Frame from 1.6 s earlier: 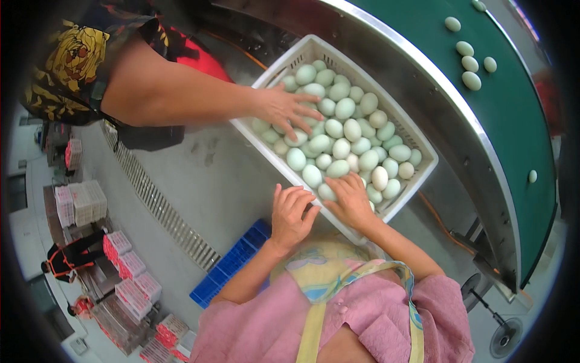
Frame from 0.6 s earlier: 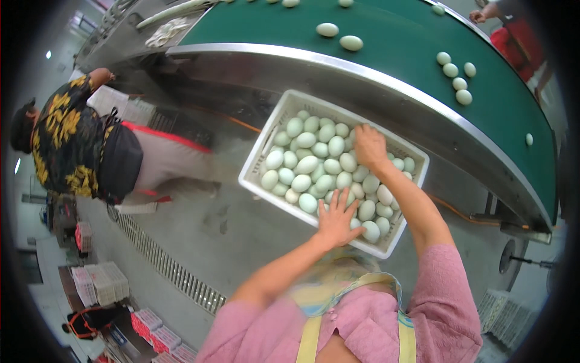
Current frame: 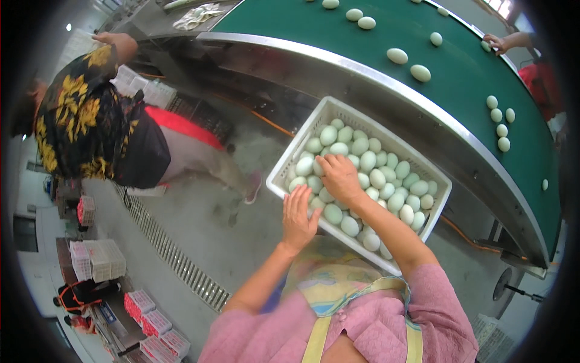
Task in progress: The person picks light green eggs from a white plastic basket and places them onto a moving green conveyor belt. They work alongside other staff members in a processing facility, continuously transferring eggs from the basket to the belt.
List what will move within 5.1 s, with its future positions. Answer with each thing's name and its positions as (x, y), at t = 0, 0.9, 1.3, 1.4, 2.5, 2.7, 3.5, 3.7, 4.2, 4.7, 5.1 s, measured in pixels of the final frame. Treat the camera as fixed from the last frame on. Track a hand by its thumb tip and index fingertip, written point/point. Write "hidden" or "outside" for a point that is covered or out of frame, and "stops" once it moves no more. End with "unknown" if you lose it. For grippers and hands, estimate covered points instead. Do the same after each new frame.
white plastic basket of eggs: (360, 181) (360, 181) (360, 181) (360, 181) (369, 177) (363, 194) (402, 307) (407, 338) outside outside outside
light green egg: (321, 166) (341, 150) (328, 118) (328, 117) hidden hidden hidden hidden hidden hidden hidden
left hand: (320, 208)/(311, 188) (321, 170)/(321, 150) (304, 154)/(298, 133) (302, 150)/(295, 133) (323, 126)/(318, 125) (328, 137)/(325, 133) (421, 240)/(414, 229) (448, 288)/(439, 282) (466, 337)/(464, 333) outside outside
right hand: (325, 175)/(320, 158) (334, 161)/(346, 144) (325, 131)/(329, 115) (325, 131)/(328, 117) (413, 200)/(405, 205) (406, 225)/(396, 229) (385, 351)/(380, 344) outside outside outside outside

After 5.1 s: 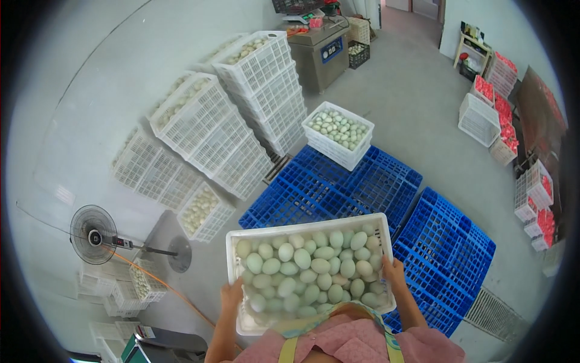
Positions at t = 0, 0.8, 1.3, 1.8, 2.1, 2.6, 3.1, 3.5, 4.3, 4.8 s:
white plastic basket of eggs: (310, 272) (329, 148) (339, 110) (345, 125) (338, 117) (336, 116) (338, 116) (336, 115) (349, 111) (349, 111)
left hand: (240, 278)/(241, 288) (278, 131)/(276, 142) (306, 88)/(304, 97) (324, 101)/(321, 109) (319, 94)/(316, 101) (317, 96)/(316, 102) (317, 97)/(316, 103) (315, 99)/(313, 106) (297, 135)/(299, 132) (320, 158)/(318, 159)
right hand: (383, 256)/(382, 265) (404, 173)/(401, 184) (400, 142)/(398, 152) (403, 158)/(399, 165) (393, 146)/(389, 151) (387, 135)/(383, 140) (389, 135)/(383, 141) (391, 132)/(383, 142) (313, 181)/(310, 189) (290, 248)/(285, 246)

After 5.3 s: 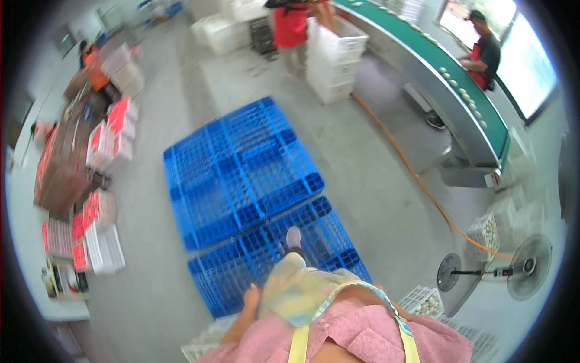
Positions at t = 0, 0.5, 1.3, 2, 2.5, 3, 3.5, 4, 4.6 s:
pair of light green eggs: hidden (457, 77) (457, 77) (463, 93) (469, 101) (485, 119) (491, 136) (496, 141) (494, 132)
handful of light green eggs: hidden (487, 111) (487, 111) (498, 122) (503, 123) (499, 116) (503, 120) (504, 121) (499, 112)
left hand: (261, 279)/(266, 289) (275, 196)/(274, 202) (364, 116)/(361, 116) (466, 100)/(467, 86) (471, 104)/(472, 100) (486, 122)/(483, 124) (487, 139)/(492, 143) (491, 146)/(495, 145) (488, 137)/(492, 138)
right hand: (369, 286)/(370, 287) (386, 222)/(384, 227) (450, 144)/(453, 146) (491, 139)/(500, 149) (492, 138)/(498, 144) (484, 130)/(489, 130) (491, 143)/(496, 140) (496, 149)/(500, 144) (495, 141)/(499, 139)

